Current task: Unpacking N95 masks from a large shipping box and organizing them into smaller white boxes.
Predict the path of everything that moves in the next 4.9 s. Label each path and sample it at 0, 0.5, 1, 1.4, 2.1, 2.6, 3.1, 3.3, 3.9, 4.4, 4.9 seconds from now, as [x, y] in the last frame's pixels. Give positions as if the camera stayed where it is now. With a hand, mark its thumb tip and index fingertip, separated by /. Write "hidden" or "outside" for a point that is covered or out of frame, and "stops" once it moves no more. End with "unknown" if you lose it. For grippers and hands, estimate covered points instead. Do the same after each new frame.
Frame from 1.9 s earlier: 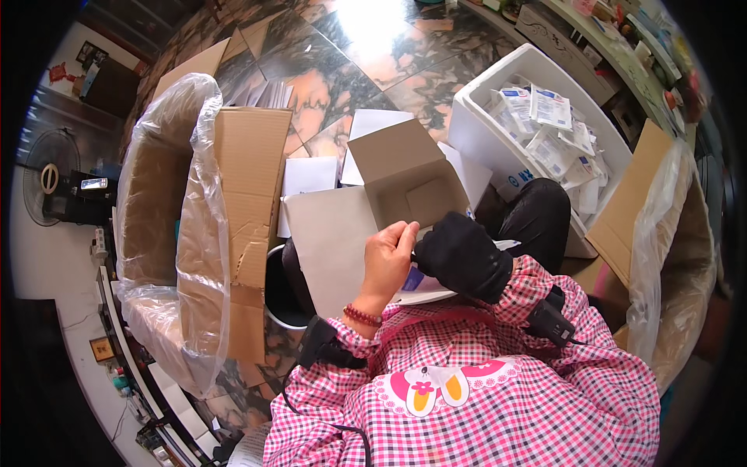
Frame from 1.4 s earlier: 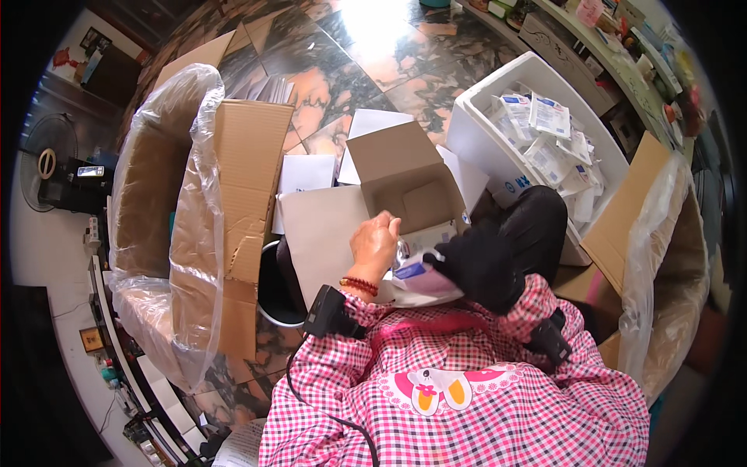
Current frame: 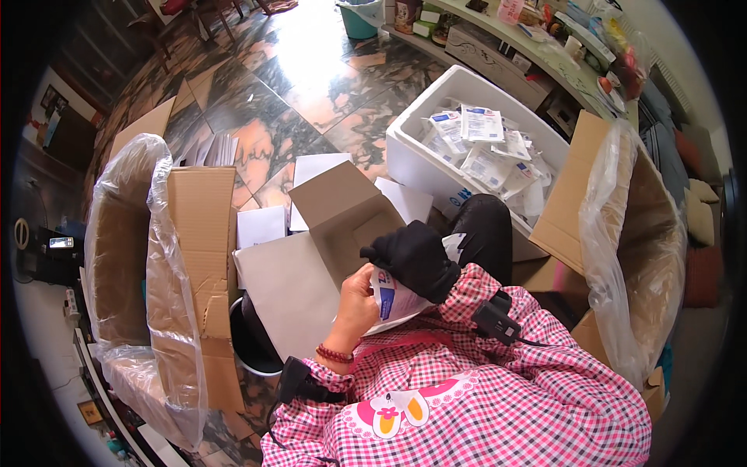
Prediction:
white mask packets: [403, 294] [377, 263] [394, 249] [508, 153] hidden hidden hidden hidden hidden hidden hidden
white mask packets: hidden hidden hidden [385, 265] [385, 265] [393, 267] [372, 234] [363, 249] [362, 264] [368, 259] [361, 291]
teal N95 masks with white straps: hidden hidden [342, 258] [343, 231] [361, 236] stops
left hand: [387, 286]/[391, 269] [356, 269]/[357, 257] [361, 257]/[354, 238] [325, 246]/[325, 239] [374, 273]/[369, 263] [365, 285]/[363, 279] [356, 278]/[350, 244] [362, 282]/[355, 238] [364, 273]/[354, 237] [351, 256]/[344, 240] [369, 243]/[364, 247]
right hand: [374, 254]/[380, 243] [403, 229]/[405, 219] [422, 212]/[440, 211] [541, 155]/[538, 156] [466, 192]/[454, 186] [419, 251]/[409, 235] [403, 243]/[398, 223] [385, 266]/[365, 237] [391, 261]/[380, 248] [404, 253]/[394, 236] [373, 260]/[374, 249]

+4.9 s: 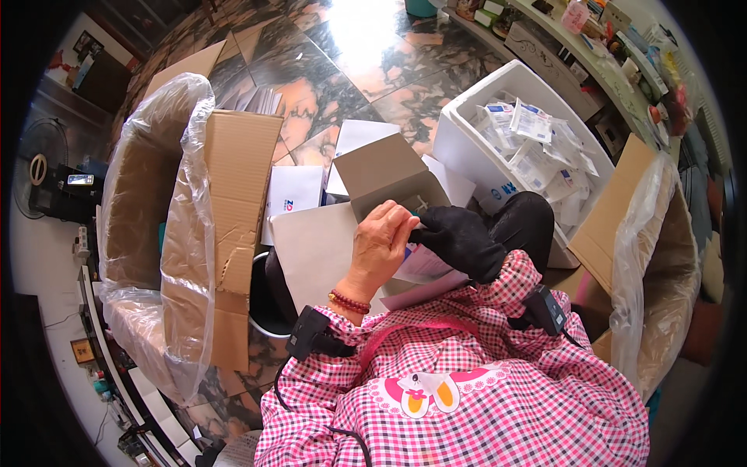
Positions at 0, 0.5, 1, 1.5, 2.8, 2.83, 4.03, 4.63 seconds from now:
white mask packets: [423, 264] [414, 268] [432, 249] [444, 255] [441, 220] [439, 218] [530, 148] [530, 148]
teal N95 masks with white straps: hidden hidden hidden hidden [381, 221] [383, 221] [452, 233] [469, 210]
left hand: [415, 217]/[410, 221] [404, 213]/[403, 226] [395, 212]/[385, 201] [425, 253]/[433, 236] [412, 233]/[418, 214] [414, 231]/[420, 214] [421, 246]/[413, 238] [394, 245]/[381, 209]
right hand: [415, 236]/[417, 225] [418, 256]/[423, 253] [436, 233]/[444, 227] [440, 223]/[438, 215] [482, 185]/[486, 190] [479, 186]/[486, 190] [440, 224]/[444, 209] [470, 214]/[468, 192]

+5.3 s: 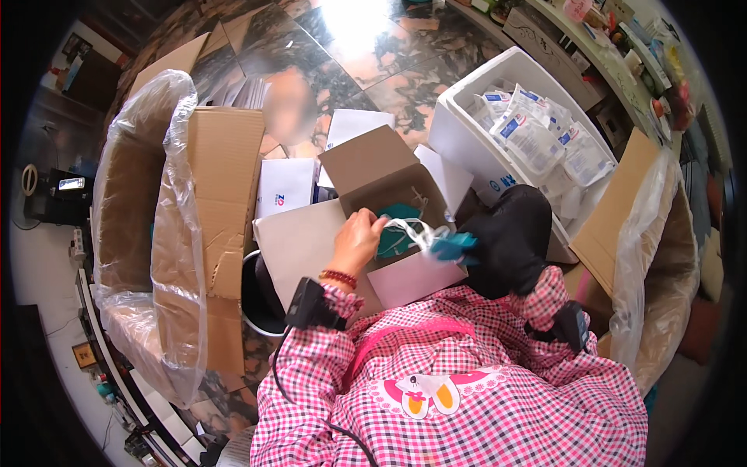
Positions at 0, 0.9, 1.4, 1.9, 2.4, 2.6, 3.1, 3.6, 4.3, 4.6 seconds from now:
teal N95 masks with white straps: [397, 228] [404, 187] [402, 230] [391, 278] [359, 263] [380, 261] [421, 263] [437, 260] [445, 264] [508, 226]
teal N95 masks with white straps: [452, 245] [435, 273] [407, 244] [403, 270] [427, 276] [415, 287] [428, 237] [441, 239] [451, 242] [504, 202]
left hand: [382, 220]/[373, 224] [389, 199]/[388, 187] [408, 214]/[393, 180] [389, 225]/[379, 203] [344, 204]/[347, 205] [364, 211]/[367, 207] [403, 241]/[411, 223] [420, 263]/[430, 243] [410, 251]/[414, 242] [362, 238]/[359, 236]
right hand: [464, 254]/[460, 241] [453, 274]/[442, 267] [426, 245]/[419, 227] [416, 267]/[406, 245] [442, 269]/[434, 255] [429, 297]/[422, 280] [440, 238]/[438, 203] [440, 240]/[437, 210] [452, 241]/[446, 211] [516, 179]/[502, 175]

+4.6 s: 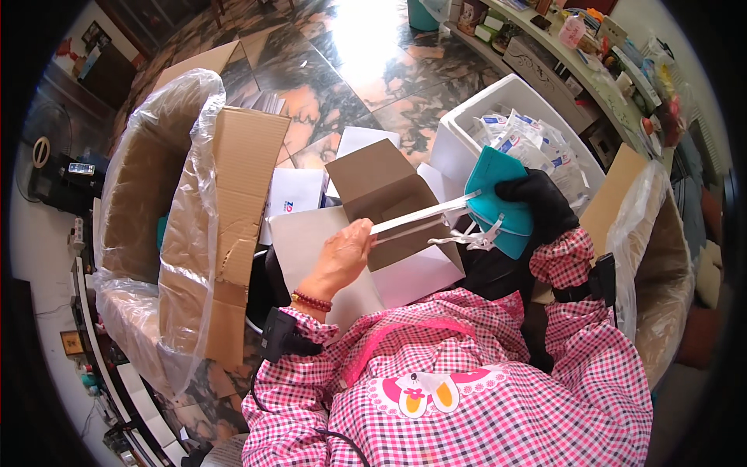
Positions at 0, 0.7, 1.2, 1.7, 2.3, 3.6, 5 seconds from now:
teal N95 masks with white straps: [500, 201] [512, 200] [482, 242] [429, 307] [422, 336] [474, 253] [536, 164]
teal N95 masks with white straps: [500, 204] [512, 204] [482, 246] [432, 310] [424, 340] [475, 256] [536, 168]
left hand: [370, 237]/[367, 235] [374, 238]/[374, 256] [373, 226]/[363, 238] [409, 286]/[409, 271] [386, 272]/[386, 279] [249, 299]/[259, 290] [358, 277]/[354, 298]
right hand: [510, 182]/[498, 180] [519, 188]/[506, 181] [486, 250]/[481, 216] [418, 300]/[402, 283] [417, 318]/[407, 305] [479, 237]/[469, 208] [544, 151]/[537, 142]

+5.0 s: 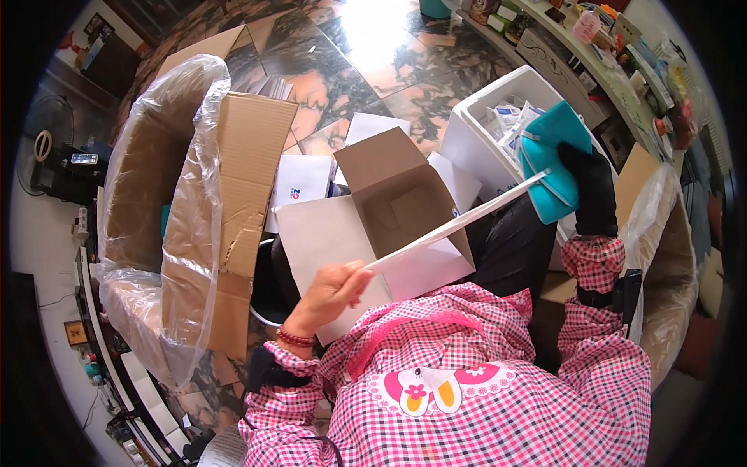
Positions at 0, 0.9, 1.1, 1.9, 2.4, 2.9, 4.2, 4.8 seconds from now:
teal N95 masks with white straps: [553, 160] [435, 295] [443, 322] [462, 369] [486, 255] [475, 248] [398, 232] [412, 273]
teal N95 masks with white straps: [553, 163] [437, 299] [446, 325] [465, 372] [486, 259] [476, 252] [400, 235] [413, 276]
left hand: [367, 270]/[361, 291] [413, 282]/[417, 263] [412, 299]/[418, 276] [368, 342]/[358, 345] [260, 314]/[269, 305] [257, 302]/[269, 288] [389, 231]/[375, 218] [409, 255]/[403, 246]
right hand: [561, 146]/[554, 137] [424, 285]/[404, 254] [423, 316]/[417, 305] [453, 357]/[437, 341] [497, 230]/[480, 213] [488, 222]/[468, 219] [460, 226]/[461, 213] [430, 252]/[411, 235]

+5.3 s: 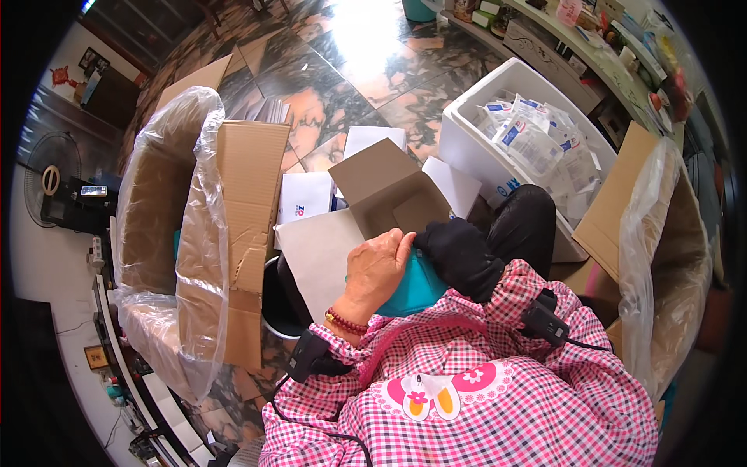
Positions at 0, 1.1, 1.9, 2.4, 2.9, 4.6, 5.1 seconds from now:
teal N95 masks with white straps: [411, 284] [392, 269] [390, 258] [346, 238] [377, 257] [337, 261] [374, 245]
teal N95 masks with white straps: [412, 287] [394, 273] [390, 262] [347, 242] [378, 261] [338, 265] [375, 249]
left hand: [410, 236]/[398, 245] [391, 224]/[381, 229] [393, 205]/[381, 226] [325, 183]/[331, 218] [380, 202]/[370, 218] [318, 189]/[349, 235] [331, 188]/[378, 196]
right hand: [427, 251]/[421, 243] [406, 244]/[395, 222] [412, 260]/[407, 253] [423, 238]/[413, 234] [385, 236]/[375, 230] [379, 227]/[374, 222] [409, 235]/[416, 215]

